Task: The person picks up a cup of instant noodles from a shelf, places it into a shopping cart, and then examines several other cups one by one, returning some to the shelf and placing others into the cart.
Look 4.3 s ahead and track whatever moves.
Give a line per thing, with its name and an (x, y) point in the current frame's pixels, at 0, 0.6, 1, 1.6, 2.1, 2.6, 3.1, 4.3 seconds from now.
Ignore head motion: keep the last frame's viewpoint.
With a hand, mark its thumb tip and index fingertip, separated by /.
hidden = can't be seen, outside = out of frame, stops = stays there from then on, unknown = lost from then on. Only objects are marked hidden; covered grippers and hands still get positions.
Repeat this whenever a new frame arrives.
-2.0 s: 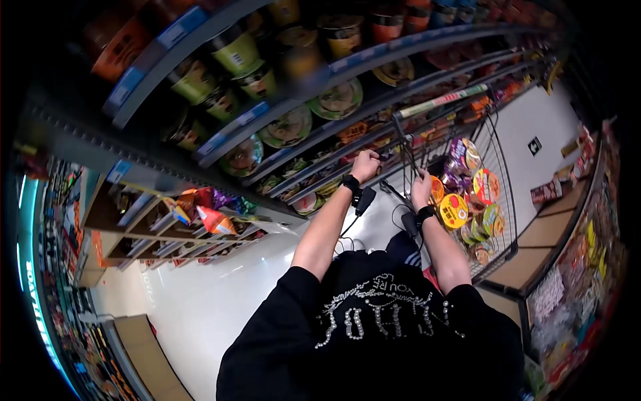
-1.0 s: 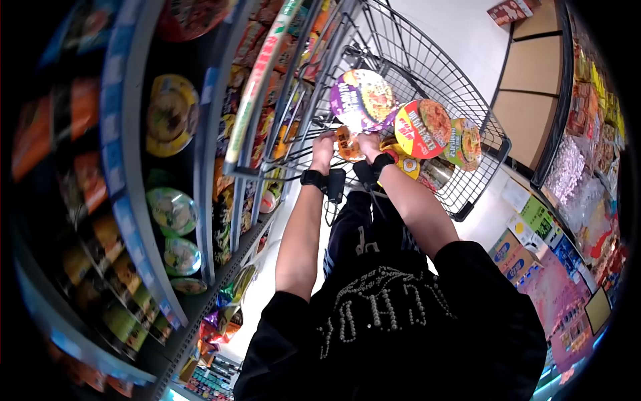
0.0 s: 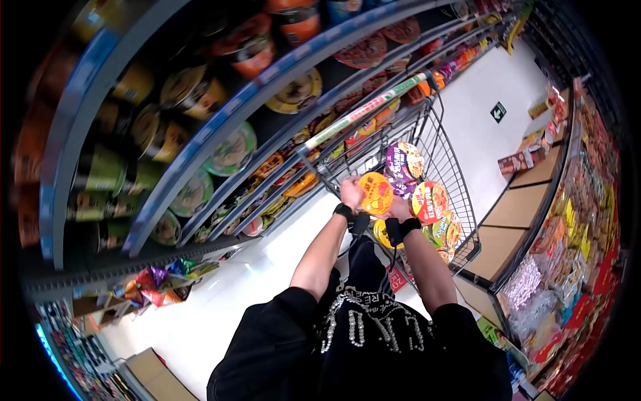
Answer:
orange instant noodle cup: (375, 193) (336, 186) (268, 199) (239, 193) (228, 197) (225, 207) (189, 186) hidden
left hand: (356, 182)/(360, 176) (322, 196)/(308, 167) (236, 201)/(239, 180) (206, 208)/(212, 185) (193, 219)/(205, 192) (193, 222)/(204, 198) (166, 221)/(167, 178) unknown
right hand: (384, 199)/(382, 193) (359, 199)/(359, 171) (289, 187)/(293, 164) (252, 184)/(257, 157) (244, 187)/(243, 166) (239, 198)/(237, 189) (187, 190)/(213, 135) unknown

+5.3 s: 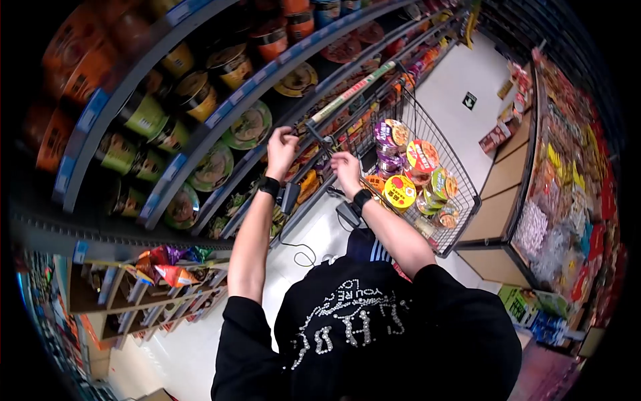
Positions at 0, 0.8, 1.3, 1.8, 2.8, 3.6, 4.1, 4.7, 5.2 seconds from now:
orange instant noodle cup: (375, 183) (364, 185) (366, 205) (375, 200) (376, 207) (380, 179) (374, 152) (345, 163) (334, 199)
left hand: (293, 137)/(291, 126) (365, 149)/(366, 150) (362, 185)/(365, 184) (372, 188)/(367, 184) (368, 196)/(366, 193) (369, 157)/(368, 158) (358, 146)/(360, 134) (325, 156)/(331, 150) (304, 195)/(322, 187)
right hand: (339, 157)/(332, 152) (370, 179)/(367, 181) (378, 181)/(377, 183) (378, 186)/(377, 187) (381, 188)/(379, 189) (385, 186)/(383, 185) (389, 150)/(385, 139) (364, 149)/(362, 142) (350, 181)/(342, 174)

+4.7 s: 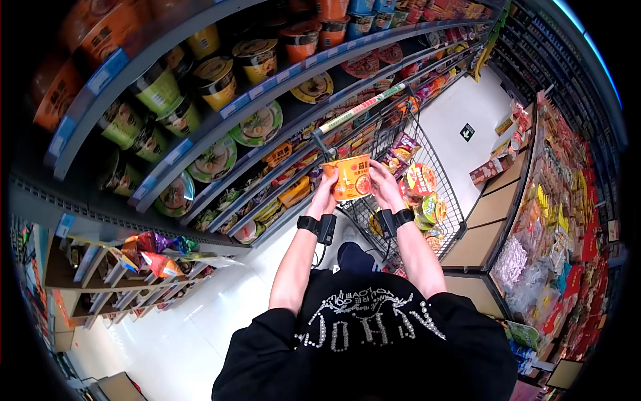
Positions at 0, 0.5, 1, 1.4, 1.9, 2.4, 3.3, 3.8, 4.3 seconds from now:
orange instant noodle cup: (350, 177) (331, 213) (332, 215) (331, 215) (332, 216) (320, 119) hidden hidden hidden
left hand: (334, 167)/(339, 163) (306, 203)/(324, 197) (307, 204)/(326, 199) (307, 204)/(325, 200) (307, 204)/(326, 199) (311, 112)/(297, 93) unknown
right hand: (371, 167)/(370, 159) (354, 196)/(346, 188) (356, 201)/(350, 190) (355, 200)/(349, 190) (356, 200)/(350, 192) (340, 118)/(354, 95) unknown

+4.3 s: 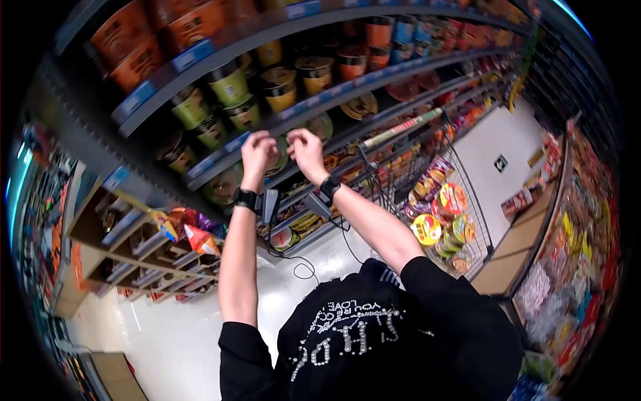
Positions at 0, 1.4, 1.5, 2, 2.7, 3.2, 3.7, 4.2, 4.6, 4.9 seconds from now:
yellow instant noodle cup: (426, 230) (431, 220) (433, 218) (444, 203) (431, 178) (418, 192) (405, 192) (401, 193) (404, 167) (409, 81)
left hand: (269, 139)/(269, 133) (423, 216)/(421, 218) (424, 214)/(422, 215) (430, 198)/(433, 192) (425, 170)/(417, 164) (402, 194)/(401, 187) (388, 193)/(386, 185) (386, 195)/(383, 187) (392, 166)/(385, 158) (409, 83)/(393, 66)
right hand: (297, 137)/(291, 137) (436, 229)/(436, 225) (440, 225)/(438, 223) (451, 214)/(449, 207) (448, 182)/(444, 178) (439, 187)/(427, 187) (425, 183)/(413, 182) (421, 185)/(409, 185) (424, 156)/(412, 155) (437, 76)/(422, 71)

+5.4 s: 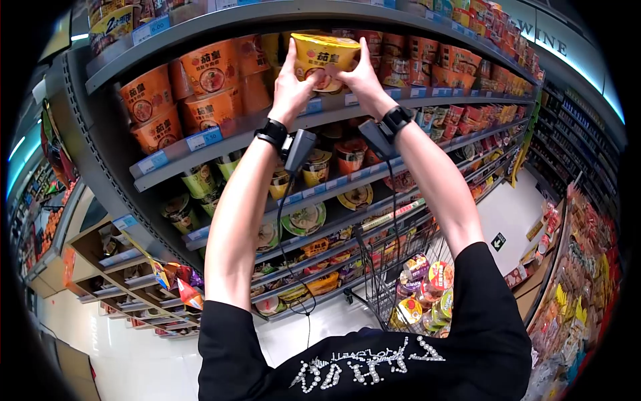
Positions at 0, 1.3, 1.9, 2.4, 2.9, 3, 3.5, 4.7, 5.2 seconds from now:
yellow instant noodle cup: (324, 61) (286, 89) stops
yellow instant noodle cup: (408, 312) (408, 312) (408, 312) (408, 312) (409, 314) (410, 315) (430, 302) (401, 289) (399, 284)
left hand: (323, 71)/(293, 39) (288, 108)/(277, 97) (380, 287)/(383, 286) (411, 293)/(409, 290) (414, 304)/(406, 303) (415, 306)/(409, 305) (427, 289)/(427, 288) (390, 276)/(398, 280) (383, 273)/(396, 275)
right hand: (329, 69)/(359, 40) (321, 98)/(330, 82) (413, 303)/(410, 298) (425, 325)/(425, 323) (426, 318)/(424, 315) (427, 318)/(424, 315) (441, 308)/(438, 298) (419, 281)/(414, 279) (417, 279)/(411, 274)

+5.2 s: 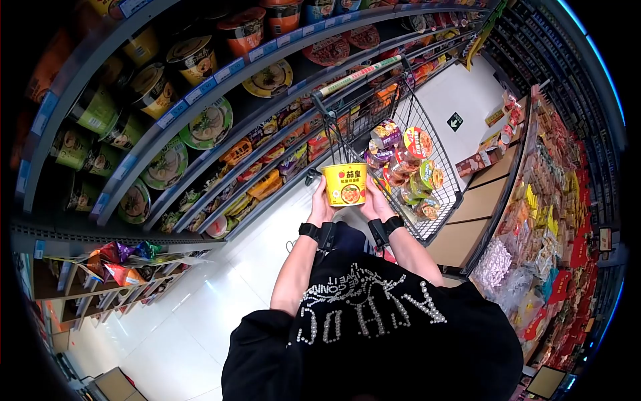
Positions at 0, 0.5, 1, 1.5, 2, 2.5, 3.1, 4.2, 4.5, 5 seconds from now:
yellow instant noodle cup: (346, 184) (342, 182) (342, 165) outside hidden outside outside outside outside hidden
left hand: (322, 173)/(340, 173) (317, 171)/(337, 171) (316, 152)/(324, 149) outside unknown
right hand: (368, 176)/(360, 170) (364, 175)/(358, 167) (364, 155)/(353, 151) outside unknown

